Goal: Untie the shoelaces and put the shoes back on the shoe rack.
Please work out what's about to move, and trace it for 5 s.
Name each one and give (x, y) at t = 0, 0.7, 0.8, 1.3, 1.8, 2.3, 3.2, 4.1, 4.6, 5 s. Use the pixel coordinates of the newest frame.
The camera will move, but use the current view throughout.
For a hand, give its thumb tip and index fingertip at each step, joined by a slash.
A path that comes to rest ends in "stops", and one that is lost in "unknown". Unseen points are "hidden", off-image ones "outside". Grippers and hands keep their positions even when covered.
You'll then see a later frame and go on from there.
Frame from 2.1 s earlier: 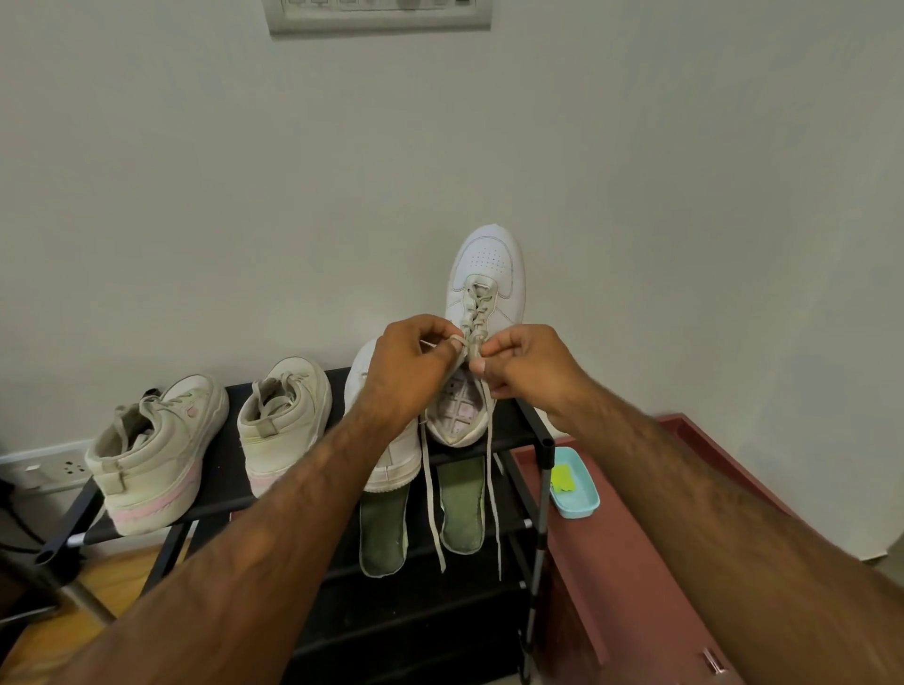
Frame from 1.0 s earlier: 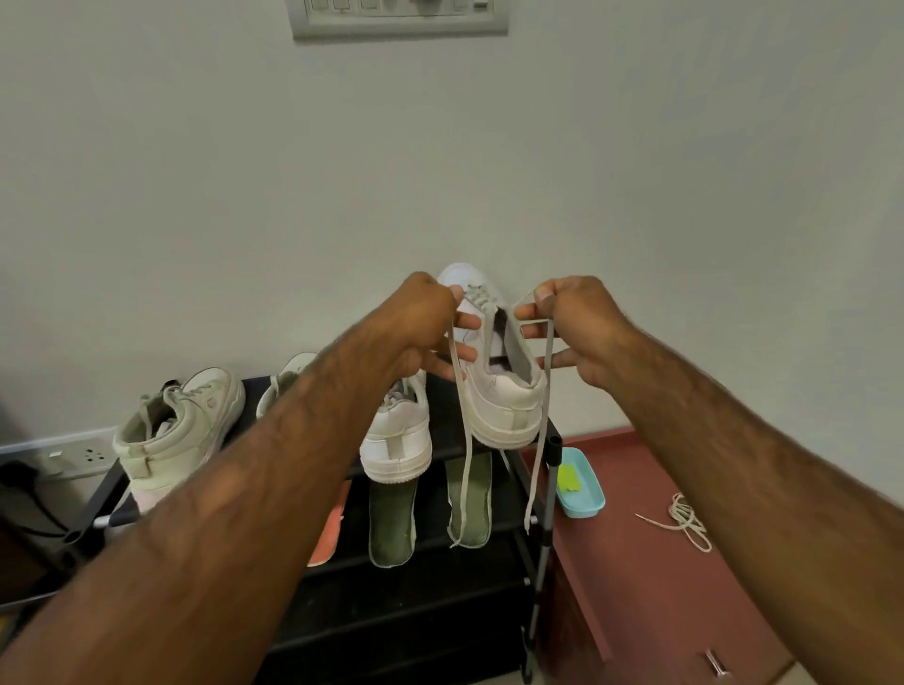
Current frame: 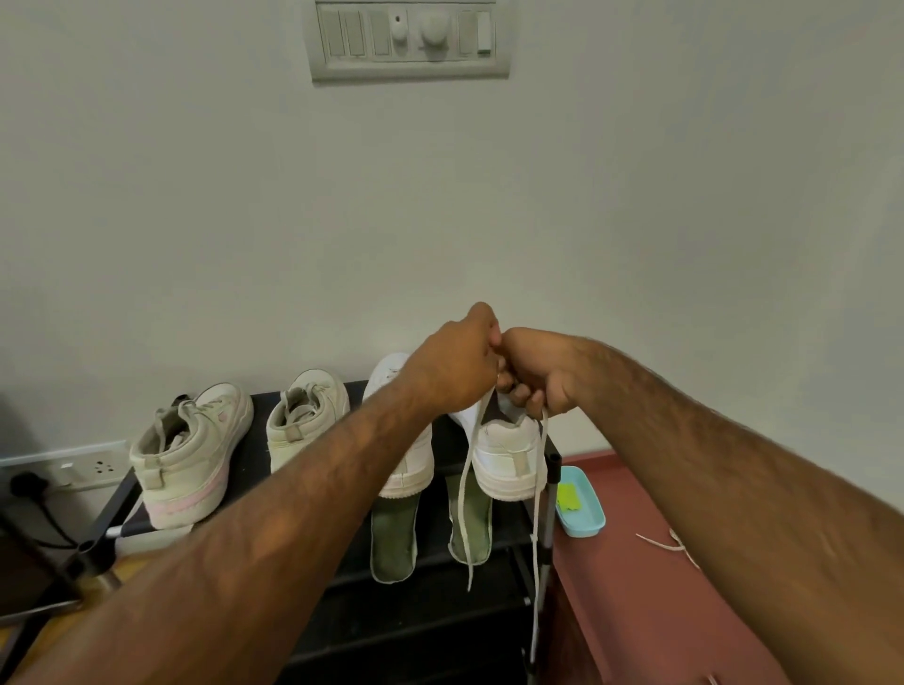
white sneaker: (500, 431) (512, 430) (509, 432) (509, 433) (511, 439) (508, 435) (512, 443) stops
left hand: (492, 353)/(496, 343) (493, 362)/(505, 377) (483, 367)/(498, 375) (487, 365)/(497, 373) (482, 374)/(497, 385) (484, 370)/(488, 389) (479, 449)/(490, 396) (502, 406)/(497, 408) (495, 452)/(484, 416) (488, 421)/(490, 404)
right hand: (501, 369)/(503, 377) (482, 268)/(487, 286) (482, 230)/(488, 252) (508, 140)/(527, 184) (532, 223)/(527, 249) (523, 328)/(524, 340) (518, 415)/(516, 426) (523, 404)/(502, 392) (500, 411)/(501, 404) (518, 416)/(506, 420)

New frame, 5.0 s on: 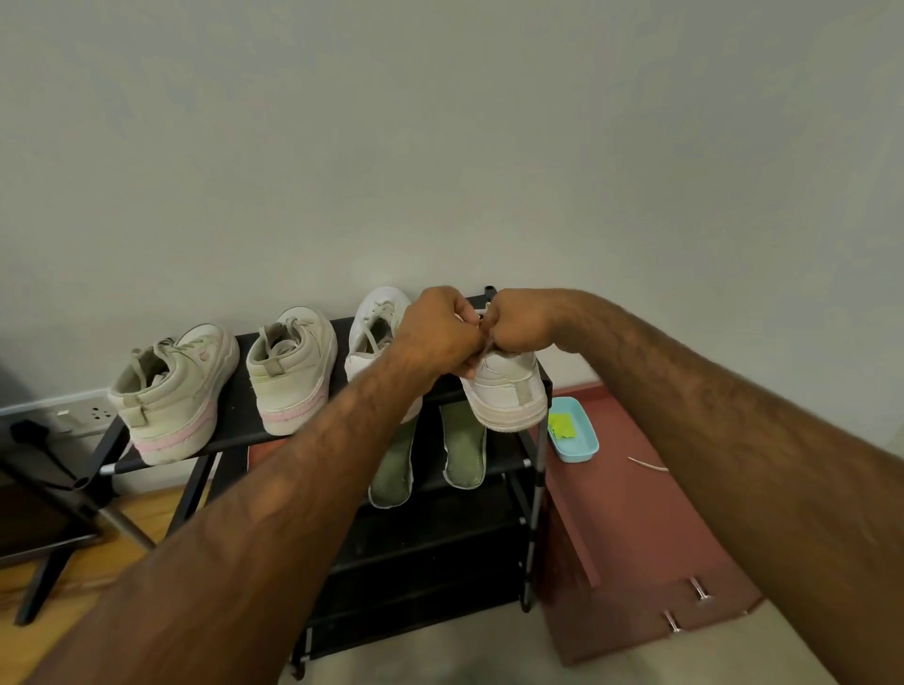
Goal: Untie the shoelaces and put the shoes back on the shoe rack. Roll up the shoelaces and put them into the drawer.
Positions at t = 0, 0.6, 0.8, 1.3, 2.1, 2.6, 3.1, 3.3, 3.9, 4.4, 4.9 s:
white sneaker: (500, 373) (495, 364) (492, 365) (487, 346) (484, 342) (484, 345) (491, 351) (507, 369) (507, 369) (507, 369) hidden
left hand: (473, 347)/(474, 330) (489, 342)/(463, 358) (481, 368)/(472, 386) (458, 341)/(464, 355) (462, 317)/(463, 307) (477, 316)/(474, 328) (480, 307)/(486, 302) (538, 328)/(553, 310) (756, 542)/(729, 523) (744, 602)/(733, 592) (713, 606)/(716, 608)
right hand: (505, 342)/(493, 347) (498, 346)/(498, 323) (497, 355)/(512, 346) (514, 324)/(517, 330) (500, 313)/(490, 306) (488, 330)/(494, 322) (514, 311)/(507, 307) (554, 326)/(544, 320) (758, 540)/(754, 535) (752, 605)/(739, 593) (712, 598)/(715, 587)

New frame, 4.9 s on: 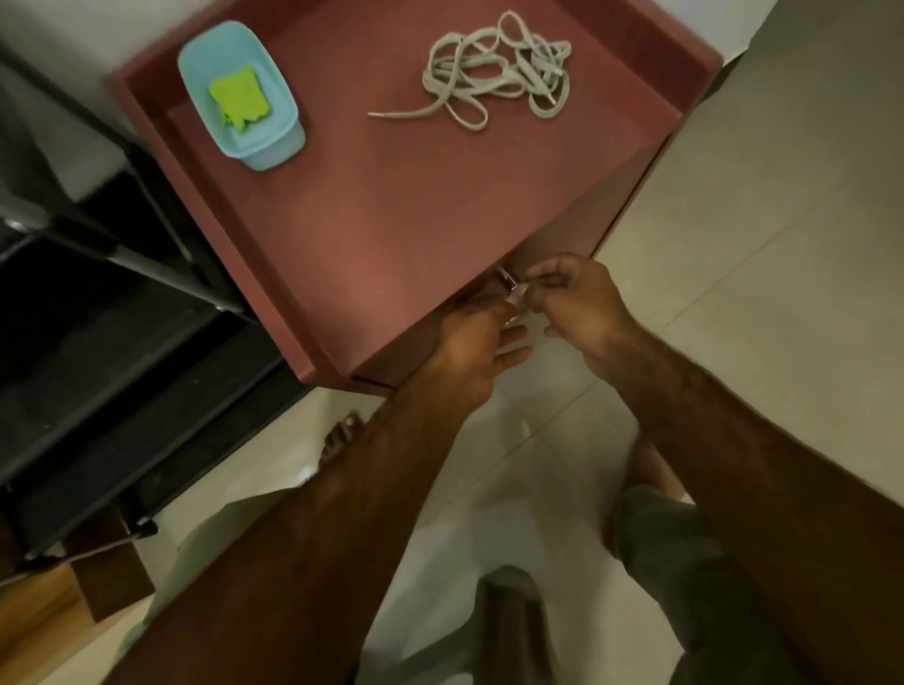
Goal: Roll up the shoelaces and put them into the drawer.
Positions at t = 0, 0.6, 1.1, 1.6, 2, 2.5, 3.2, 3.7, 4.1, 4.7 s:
red drawer: (501, 280) (496, 278) (543, 314) (554, 326) (565, 338) (557, 352) stops
white shoelace: (463, 75) (463, 75) (463, 75) (463, 75) (463, 75) (463, 75) (463, 75) (466, 79) (464, 151) (429, 189)
left hand: (517, 303)/(524, 300) (507, 296)/(518, 292) (587, 401)/(593, 388) (603, 417)/(627, 409) (645, 458)/(647, 455) (675, 400)/(674, 405) (411, 121)/(404, 105) (381, 127)/(385, 113) (434, 246)/(448, 250) (377, 139)/(388, 109)
right hand: (516, 291)/(521, 274) (509, 285)/(517, 282) (605, 387)/(603, 378) (610, 403)/(618, 392) (638, 427)/(645, 421) (712, 404)/(705, 407) (470, 184)/(467, 185) (467, 204)/(461, 173) (448, 212)/(424, 193) (394, 225)/(395, 252)

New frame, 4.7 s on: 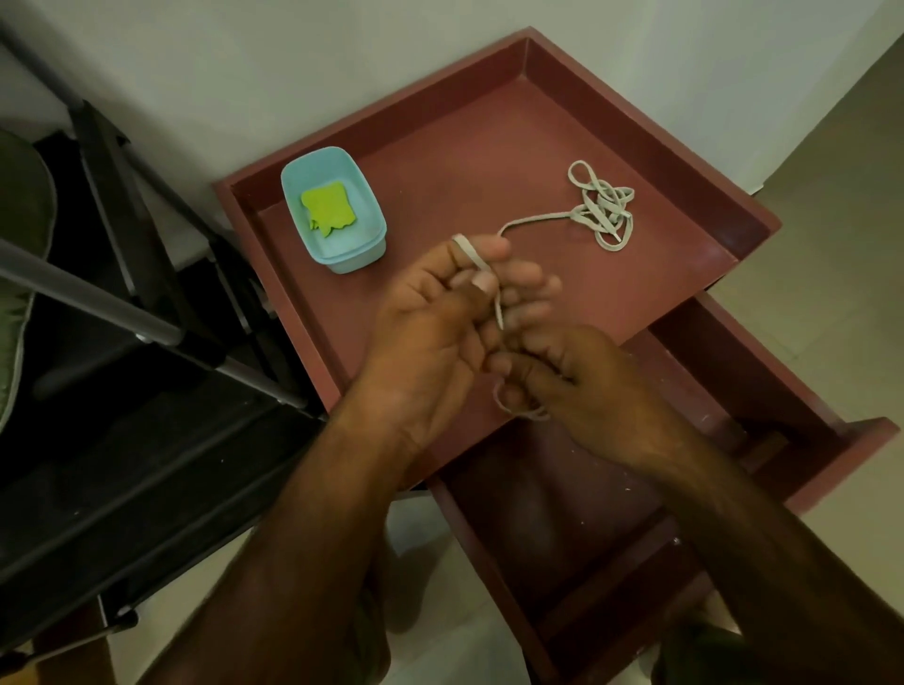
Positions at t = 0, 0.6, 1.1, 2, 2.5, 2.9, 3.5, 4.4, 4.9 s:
white shoelace: (497, 304) (525, 360) (510, 342) (540, 369) (511, 345) (523, 310) (499, 323) (519, 357) (551, 360)
left hand: (493, 283)/(515, 266) (492, 384)/(490, 425) (493, 324)/(488, 363) (525, 394)/(489, 442) (516, 316)/(508, 364) (532, 303)/(572, 313) (489, 273)/(529, 302) (505, 305)/(492, 380) (515, 300)/(532, 380)
right hand: (492, 355)/(496, 385) (554, 303)/(546, 317) (505, 377)/(508, 407) (559, 347)/(551, 368) (519, 377)/(507, 401) (531, 373)/(523, 405) (519, 388)/(516, 418) (531, 356)/(491, 366) (550, 356)/(540, 395)

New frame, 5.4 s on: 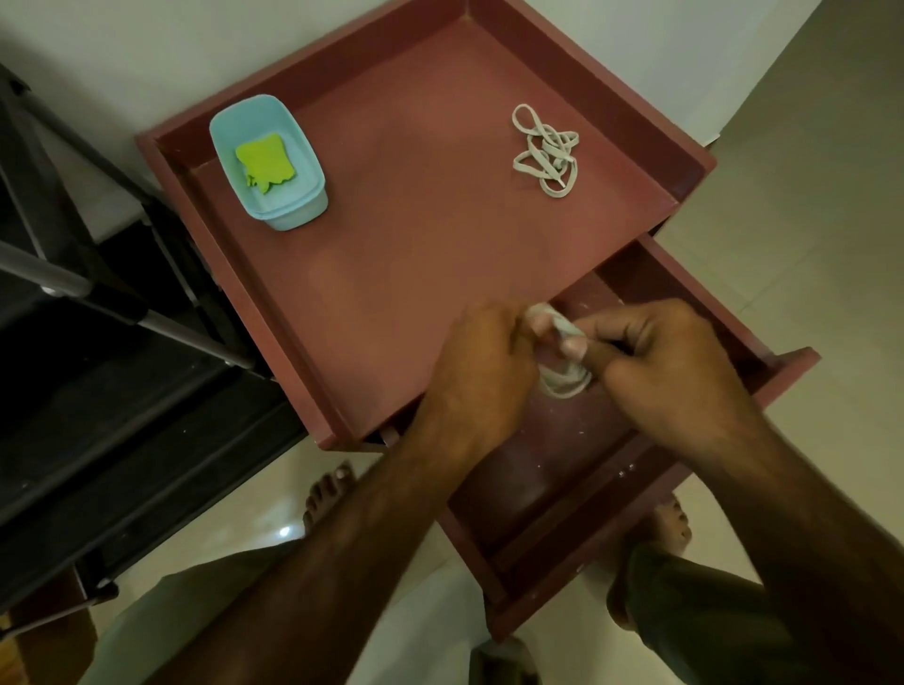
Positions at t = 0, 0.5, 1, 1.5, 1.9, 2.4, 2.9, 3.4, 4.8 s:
white shoelace: (559, 353) (509, 407) (501, 398) stops
white shoelace: (547, 151) (547, 151) (547, 151) (549, 139) (552, 146) (475, 237) (486, 280) (476, 294) (494, 249)
left hand: (536, 310)/(546, 343) (512, 406)/(483, 405) (512, 441)/(493, 410) (578, 415)/(575, 422) (546, 388)/(557, 393) (476, 280)/(490, 190) (444, 243)/(473, 269) (480, 319)/(489, 346) (512, 234)/(561, 262)
right hand: (559, 335)/(546, 340) (517, 394)/(526, 389) (595, 332)/(604, 332) (554, 169)/(562, 174) (558, 166)/(575, 164) (464, 257)/(491, 226) (507, 262)/(491, 265) (481, 286)/(471, 273) (497, 284)/(477, 292)

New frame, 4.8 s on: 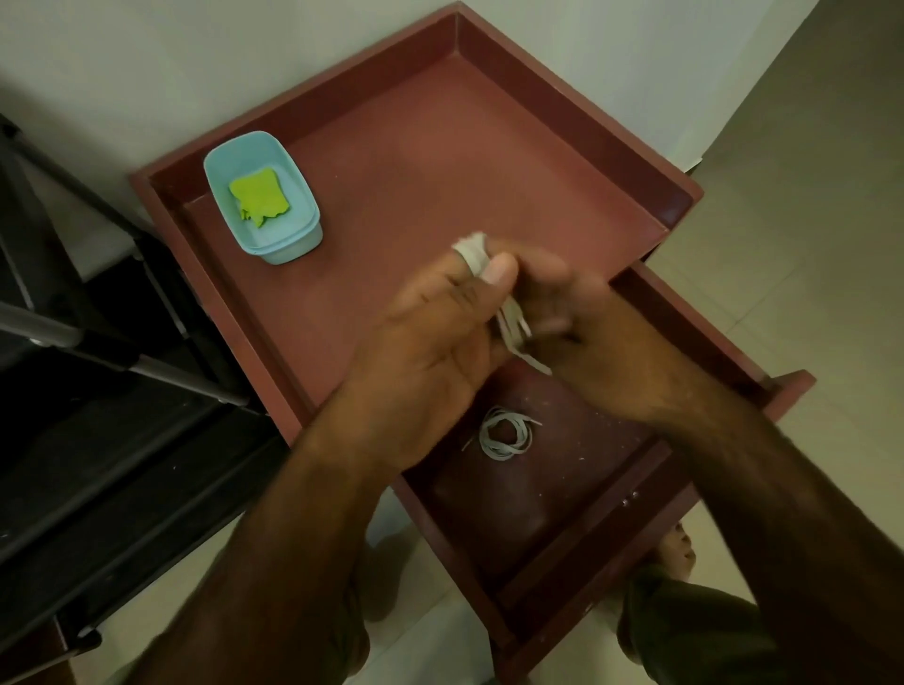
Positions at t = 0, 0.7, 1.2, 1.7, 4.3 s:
red drawer: (576, 445) (576, 445) (576, 445) (576, 445) (538, 388)
white shoelace: (494, 290) (435, 267) (461, 335) (512, 360) hidden
left hand: (513, 278)/(563, 305) (474, 271)/(486, 298) (471, 265)/(447, 388) (496, 299)/(507, 331) (492, 453)/(521, 445)
right hand: (496, 320)/(476, 329) (497, 360)/(486, 377) (487, 330)/(468, 309) (522, 333)/(522, 334) (580, 364)/(590, 366)

